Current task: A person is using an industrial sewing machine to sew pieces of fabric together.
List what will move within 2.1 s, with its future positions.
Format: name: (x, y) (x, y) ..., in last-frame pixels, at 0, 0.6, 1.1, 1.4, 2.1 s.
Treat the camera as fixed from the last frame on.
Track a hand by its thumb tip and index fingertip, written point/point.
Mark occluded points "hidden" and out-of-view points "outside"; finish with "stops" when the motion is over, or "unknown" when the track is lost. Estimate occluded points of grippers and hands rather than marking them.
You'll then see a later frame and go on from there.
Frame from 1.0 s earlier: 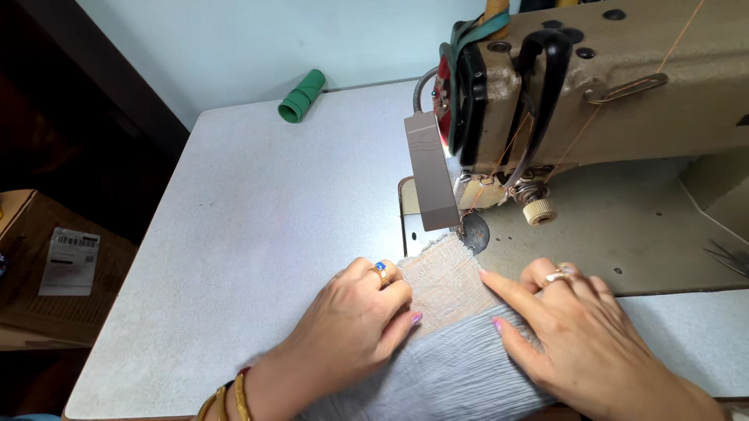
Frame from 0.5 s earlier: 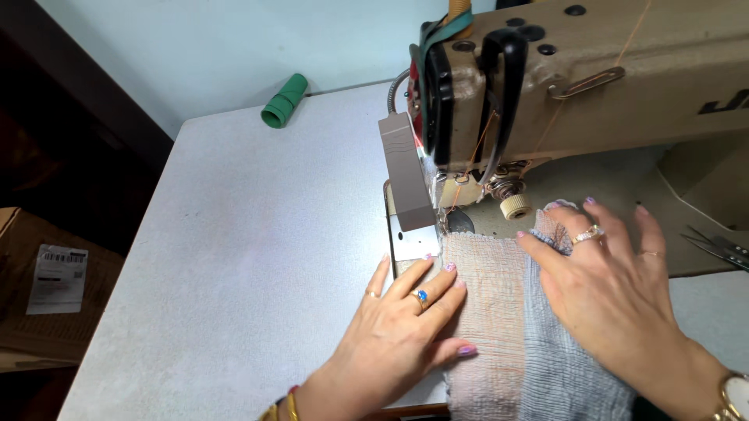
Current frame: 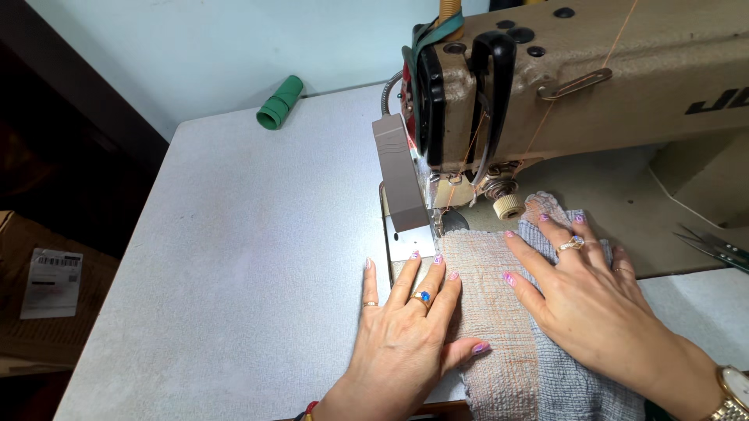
peach and blue-gray fabric: (524, 313) (526, 304) (524, 281) (518, 265) (519, 275)
left hand: (486, 348)/(455, 277) (489, 336)/(454, 268) (484, 305)/(451, 245) (479, 296)/(453, 241) (482, 300)/(449, 285)
right hand: (513, 286)/(511, 239) (512, 273)/(507, 227) (508, 247)/(508, 223) (502, 227)/(515, 229) (497, 256)/(502, 214)

